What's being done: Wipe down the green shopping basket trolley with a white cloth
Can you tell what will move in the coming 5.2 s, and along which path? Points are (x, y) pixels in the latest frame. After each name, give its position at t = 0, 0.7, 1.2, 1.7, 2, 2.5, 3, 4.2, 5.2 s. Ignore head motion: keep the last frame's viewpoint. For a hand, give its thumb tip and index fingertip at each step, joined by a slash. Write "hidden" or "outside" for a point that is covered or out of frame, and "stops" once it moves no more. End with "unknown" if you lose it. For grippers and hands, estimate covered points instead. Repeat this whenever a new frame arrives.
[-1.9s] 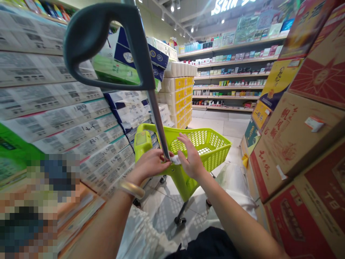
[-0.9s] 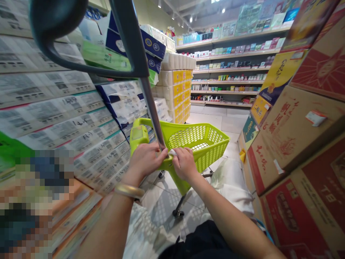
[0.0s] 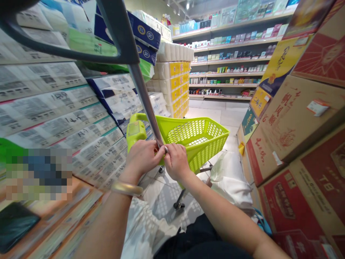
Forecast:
white cloth: (167, 149) (167, 149) (173, 148) (185, 146) (172, 148) (182, 146) (168, 150) (175, 148) (166, 149)
left hand: (164, 147)/(157, 155) (163, 149)/(159, 154) (163, 149)/(158, 155) (162, 150)/(158, 155) (163, 149)/(159, 153) (162, 150)/(157, 155) (160, 150)/(157, 153) (152, 149)/(150, 153) (154, 148)/(150, 152)
right hand: (166, 154)/(161, 151) (167, 153)/(164, 153) (174, 150)/(170, 150) (187, 146)/(182, 147) (174, 149)/(169, 150) (184, 147)/(179, 148) (169, 152)/(164, 151) (177, 149)/(172, 149) (167, 149)/(163, 151)

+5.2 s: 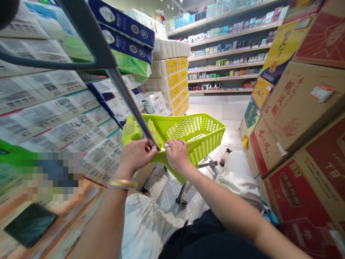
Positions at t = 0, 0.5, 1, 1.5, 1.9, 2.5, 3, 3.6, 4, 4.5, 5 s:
green shopping trolley: (176, 142) (175, 142) (176, 143) (177, 145) (177, 151) (177, 152) (176, 152) (178, 152) stops
white cloth: (167, 146) (180, 142) (173, 144) (167, 146) (164, 154) (170, 151) (176, 150) (168, 155) (182, 151) (169, 155) (175, 152)
left hand: (155, 146)/(152, 150) (155, 146)/(152, 150) (156, 146)/(153, 149) (156, 147)/(153, 150) (154, 155)/(152, 156) (155, 154)/(152, 157) (154, 156)/(150, 159) (153, 158)/(150, 160) (152, 159)/(149, 162) (152, 159)/(148, 162) (156, 157)/(151, 157)
right hand: (168, 146)/(165, 148) (182, 143)/(178, 145) (175, 145)/(170, 146) (168, 148)/(166, 149) (165, 156)/(162, 157) (171, 150)/(169, 154) (177, 151)/(174, 153) (168, 156)/(167, 158) (184, 151)/(181, 155) (171, 156)/(168, 158) (176, 152)/(173, 155)

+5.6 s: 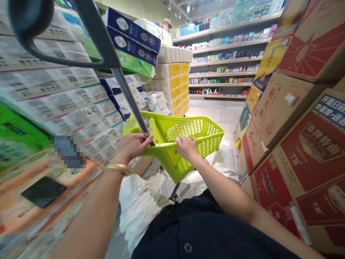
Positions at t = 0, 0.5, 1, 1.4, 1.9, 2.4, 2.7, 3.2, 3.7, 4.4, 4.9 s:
white cloth: (178, 140) (166, 141) (164, 142) (173, 140) (160, 142) (178, 140) (162, 143) (176, 142) (181, 142) (168, 142) (190, 140)
left hand: (152, 137)/(147, 144) (152, 137)/(147, 143) (153, 136)/(148, 143) (153, 135)/(148, 141) (152, 136)/(147, 142) (149, 136)/(141, 145) (147, 136)/(137, 147) stops
right hand: (179, 140)/(176, 145) (168, 143)/(165, 145) (165, 142)/(163, 145) (174, 141)/(172, 145) (160, 142)/(159, 145) (178, 140)/(176, 144) (163, 143)/(161, 146) (176, 142)/(174, 145) (182, 142)/(180, 145) (169, 143)/(167, 146) (190, 140)/(189, 144)

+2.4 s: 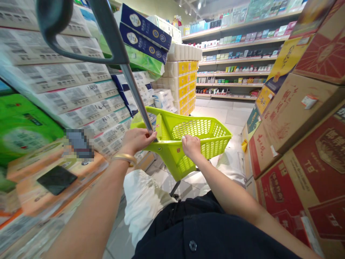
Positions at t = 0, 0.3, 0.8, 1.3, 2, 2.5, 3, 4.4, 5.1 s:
white cloth: (184, 139) (168, 140) (182, 140) (187, 140) (175, 140) (196, 139) (180, 140) (190, 140) (191, 141)
left hand: (156, 133)/(148, 141) (154, 133)/(144, 143) (153, 133)/(142, 143) (152, 133)/(141, 142) (152, 133)/(142, 142) (152, 133)/(142, 142) (151, 133)/(141, 142) stops
right hand: (184, 138)/(182, 142) (169, 141)/(167, 143) (182, 140)/(180, 143) (188, 141)/(186, 143) (175, 141)/(173, 144) (196, 139)/(195, 143) (181, 141)/(179, 144) (191, 140)/(188, 142) (192, 140)/(189, 143)

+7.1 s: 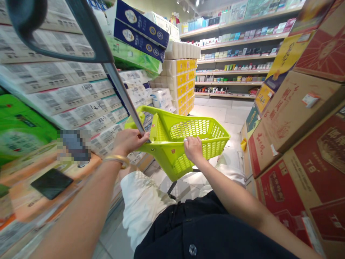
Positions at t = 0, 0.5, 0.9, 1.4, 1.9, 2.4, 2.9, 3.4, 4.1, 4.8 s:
white cloth: (186, 141) (191, 140) (182, 140) (195, 139) (180, 139) (196, 138) (178, 138) (197, 137) (194, 138) (183, 140)
right hand: (186, 141)/(184, 143) (193, 141)/(190, 142) (183, 141)/(181, 143) (196, 140)/(194, 142) (181, 140)/(180, 143) (195, 135)/(194, 142) (178, 136)/(178, 142) (197, 135)/(196, 141) (193, 137)/(192, 142) (182, 138)/(182, 143)

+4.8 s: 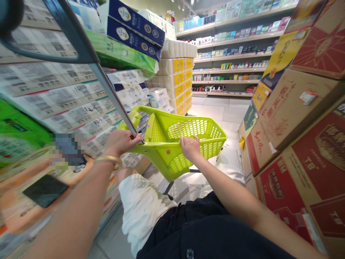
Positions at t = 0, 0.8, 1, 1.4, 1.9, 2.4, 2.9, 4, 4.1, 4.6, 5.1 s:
green shopping trolley: (172, 139) (167, 139) stops
white cloth: (182, 141) (198, 140) (198, 140) (196, 141) (193, 142) (187, 142) (197, 141) (199, 142) (192, 142) (195, 142) (182, 142)
left hand: (142, 135)/(131, 146) (149, 150)/(148, 140) (161, 149)/(160, 138) (167, 155)/(165, 141) stops
right hand: (181, 138)/(180, 144) (198, 138)/(198, 143) (198, 138)/(197, 143) (194, 138)/(194, 144) (192, 140)/(192, 145) (186, 140)/(187, 145) (197, 139)/(197, 144) (198, 140)/(199, 145) (191, 140)/(192, 145) (195, 140)/(196, 145) (180, 141)/(183, 145)

